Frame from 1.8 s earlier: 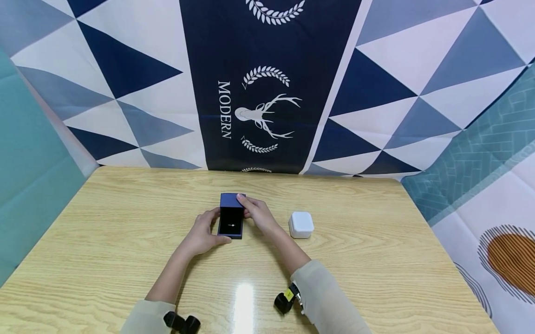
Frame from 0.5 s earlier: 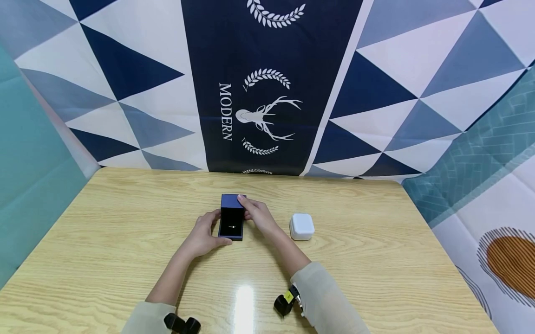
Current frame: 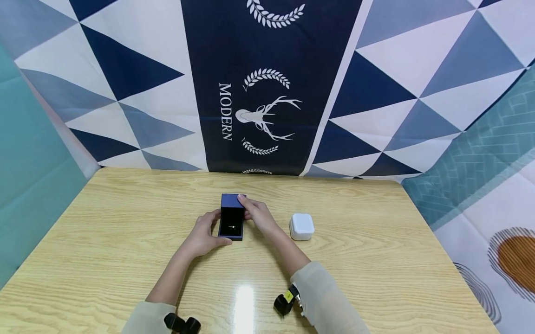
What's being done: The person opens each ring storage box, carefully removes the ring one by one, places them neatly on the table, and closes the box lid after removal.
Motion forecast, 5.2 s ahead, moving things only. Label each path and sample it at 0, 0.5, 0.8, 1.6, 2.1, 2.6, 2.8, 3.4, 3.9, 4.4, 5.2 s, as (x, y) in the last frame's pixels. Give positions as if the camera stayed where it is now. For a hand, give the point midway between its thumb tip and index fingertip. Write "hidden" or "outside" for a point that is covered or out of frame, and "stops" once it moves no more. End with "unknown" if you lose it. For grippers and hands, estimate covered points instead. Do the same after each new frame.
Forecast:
right hand: (246, 200) (246, 200) (247, 200) (247, 199) (247, 199) (248, 197) (248, 196) (253, 196) (253, 203) (253, 211) (245, 223)

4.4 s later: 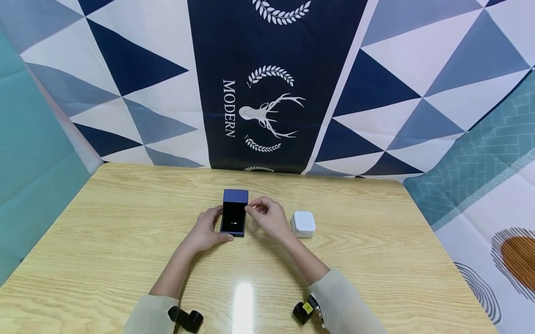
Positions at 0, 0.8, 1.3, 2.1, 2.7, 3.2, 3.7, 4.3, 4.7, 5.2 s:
right hand: (255, 208) (247, 220) (245, 223) (244, 224) (242, 223) (241, 223) (242, 225) (244, 227) stops

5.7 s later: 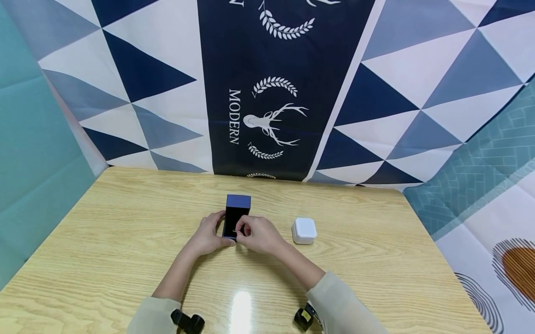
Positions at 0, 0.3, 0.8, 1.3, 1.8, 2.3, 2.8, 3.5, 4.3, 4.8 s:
small silver ring: (235, 232) (234, 235) (233, 238) (231, 241) (229, 245) (228, 249) (226, 253) (223, 257) stops
right hand: (247, 234) (246, 236) (244, 240) (243, 243) (243, 246) (241, 250) (238, 254) (236, 257) stops

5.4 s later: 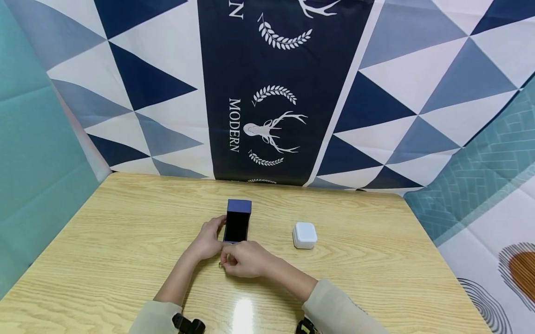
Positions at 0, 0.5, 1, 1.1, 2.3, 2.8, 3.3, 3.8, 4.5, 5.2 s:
right hand: (233, 266) (234, 272) (234, 272) (234, 272) (235, 275) (234, 276) (234, 276) (235, 274) (240, 259) (251, 238)

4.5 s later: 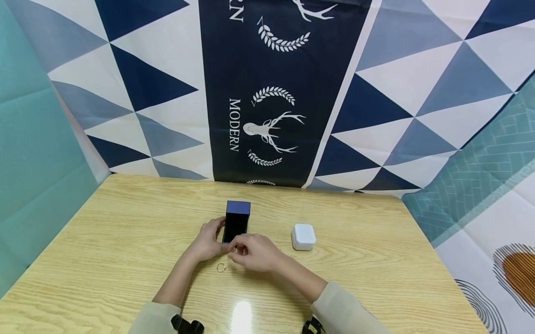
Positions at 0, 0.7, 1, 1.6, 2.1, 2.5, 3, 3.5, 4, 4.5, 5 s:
right hand: (237, 255) (249, 236) (253, 229) (259, 216) (260, 210) (260, 205) (259, 203) (256, 202) (253, 201) (250, 203) (249, 205)

